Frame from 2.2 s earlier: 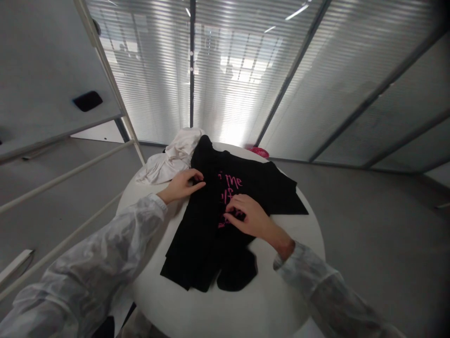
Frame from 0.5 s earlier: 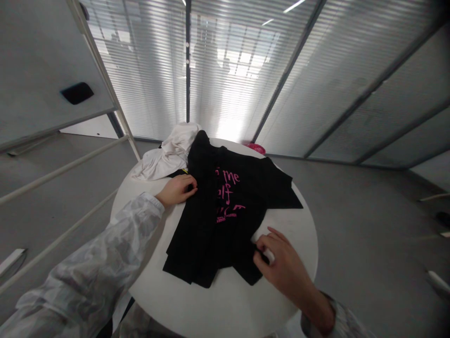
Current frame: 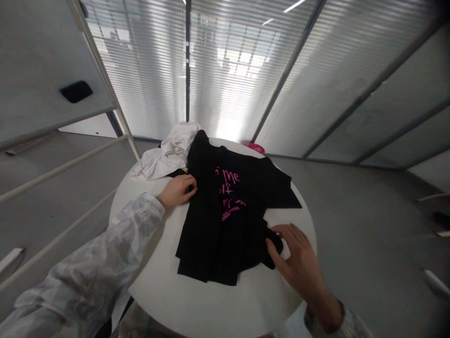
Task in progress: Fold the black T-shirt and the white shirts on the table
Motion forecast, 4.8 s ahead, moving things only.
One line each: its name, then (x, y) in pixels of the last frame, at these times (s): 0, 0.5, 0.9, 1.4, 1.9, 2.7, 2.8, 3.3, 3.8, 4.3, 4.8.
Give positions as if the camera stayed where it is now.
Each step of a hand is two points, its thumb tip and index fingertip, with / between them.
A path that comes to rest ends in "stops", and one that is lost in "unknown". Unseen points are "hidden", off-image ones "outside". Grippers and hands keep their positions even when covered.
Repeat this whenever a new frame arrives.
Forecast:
black T-shirt with pink lettering: (225, 204) (225, 203) (226, 204) (228, 207) (227, 207) (222, 204) (219, 202) (218, 201) stops
left hand: (220, 189)/(220, 189) (220, 188)/(220, 189) (220, 188)/(219, 188) (222, 186)/(219, 188) (219, 179)/(215, 183) (210, 171)/(206, 176) (207, 168)/(205, 172) (210, 174)/(205, 172) (219, 154)/(210, 149) (219, 140)/(217, 139) (222, 147)/(218, 135)
right hand: (294, 239)/(294, 232) (288, 238)/(287, 239) (317, 242)/(323, 250) (304, 229)/(304, 222) (291, 225)/(294, 224) (292, 179)/(302, 177) (293, 179)/(300, 179) (303, 171)/(305, 173) (271, 164)/(279, 159) (278, 158)/(278, 161) (265, 161)/(268, 157)

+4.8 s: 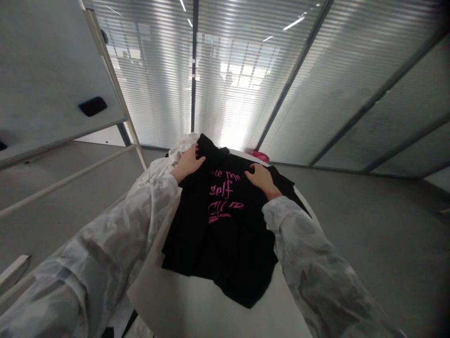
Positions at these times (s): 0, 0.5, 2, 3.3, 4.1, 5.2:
black T-shirt with pink lettering: (222, 208) (223, 209) (229, 195) (228, 189) stops
left hand: (229, 157)/(225, 146) (239, 223)/(242, 214) (240, 234)/(240, 219) (230, 213)/(233, 201) (221, 181)/(218, 175) (222, 192)/(222, 189)
right hand: (271, 171)/(274, 167) (259, 215)/(256, 209) (264, 209)/(260, 205) (261, 210)/(259, 209) (267, 216)/(265, 203) (302, 198)/(301, 193)

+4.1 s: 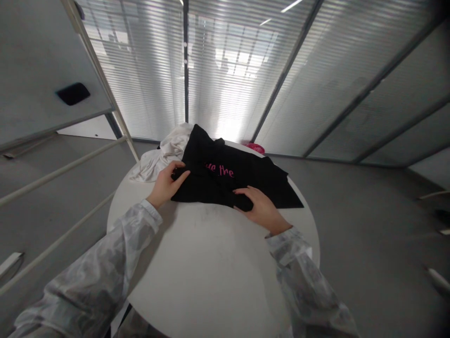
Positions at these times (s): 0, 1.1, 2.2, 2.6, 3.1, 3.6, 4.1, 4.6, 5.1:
black T-shirt with pink lettering: (221, 178) (224, 181) (224, 180) (222, 180) (220, 197) (219, 200) (216, 208) (215, 217) (216, 216)
left hand: (213, 172)/(210, 166) (214, 183)/(214, 181) (208, 171)/(205, 172) (215, 180)/(210, 177) (200, 209)/(207, 207) (221, 217)/(222, 209) (213, 228)/(219, 223) (216, 180)/(214, 182) (214, 158)/(208, 157)
right hand: (260, 206)/(259, 193) (295, 187)/(294, 182) (287, 182)/(293, 180) (279, 187)/(281, 183) (306, 193)/(291, 195) (263, 213)/(263, 212) (260, 234)/(258, 236) (264, 255)/(262, 258) unknown

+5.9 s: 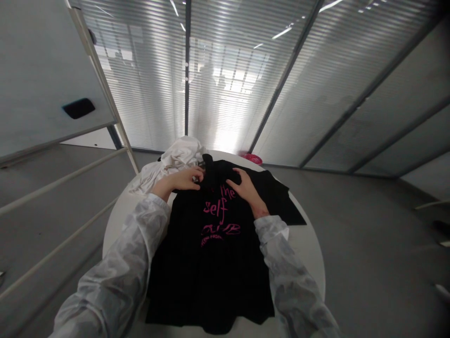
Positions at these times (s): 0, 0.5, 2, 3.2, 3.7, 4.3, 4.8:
left hand: (222, 187)/(223, 184) (236, 180)/(232, 176) (225, 156)/(221, 157) (228, 198)/(229, 184) (218, 200)/(219, 197) (218, 211)/(213, 210) (224, 197)/(220, 200)
right hand: (252, 180)/(256, 168) (250, 185)/(252, 172) (255, 175)/(257, 177) (246, 206)/(247, 191) (255, 245)/(247, 222) (223, 263)/(220, 243) (226, 257)/(226, 250)

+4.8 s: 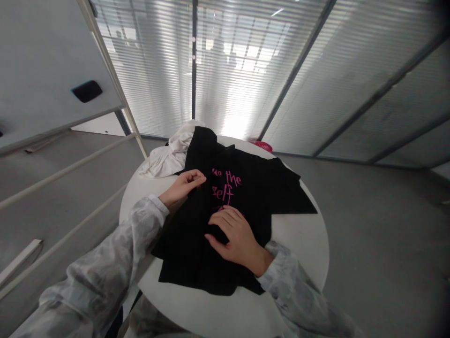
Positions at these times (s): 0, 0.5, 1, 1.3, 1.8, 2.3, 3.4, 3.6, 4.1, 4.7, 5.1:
left hand: (230, 179)/(227, 182) (240, 192)/(238, 193) (234, 182)/(232, 185) (233, 185)/(230, 189) (224, 191)/(219, 195) (225, 262)/(225, 236) (217, 243)/(218, 221) (209, 227)/(213, 220) (180, 204)/(184, 196) (217, 228)/(211, 215) (188, 195)/(190, 199)
right hand: (232, 233)/(232, 227) (231, 232)/(223, 227) (254, 226)/(252, 225) (240, 232)/(237, 225) (248, 218)/(244, 222) (256, 212)/(252, 213) (241, 205)/(238, 207) (244, 208)/(243, 211) (237, 214)/(233, 196) (231, 222)/(229, 193) (231, 222)/(225, 203)

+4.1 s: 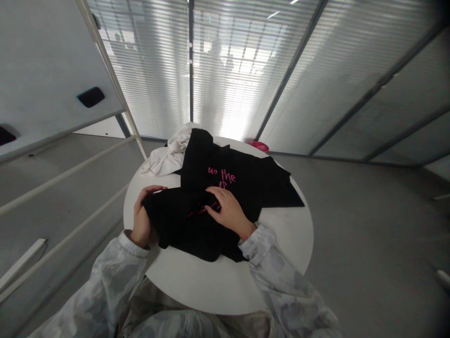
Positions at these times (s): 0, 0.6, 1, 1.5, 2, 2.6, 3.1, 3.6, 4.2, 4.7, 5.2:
left hand: (182, 197)/(186, 190) (215, 218)/(209, 207) (189, 189)/(191, 193) (172, 195)/(174, 196) (188, 194)/(185, 194) (168, 187)/(169, 187) (183, 181)/(185, 183) (230, 248)/(244, 221) (211, 167)/(203, 166) (207, 169)/(205, 171) (209, 167)/(206, 171)
right hand: (232, 206)/(228, 190) (227, 213)/(225, 187) (227, 213)/(221, 196) (232, 213)/(227, 214) (230, 213)/(227, 213) (226, 224)/(217, 214) (223, 234)/(213, 220) (239, 195)/(237, 189) (237, 208)/(236, 207) (235, 214)/(235, 213) (233, 209)/(235, 210)

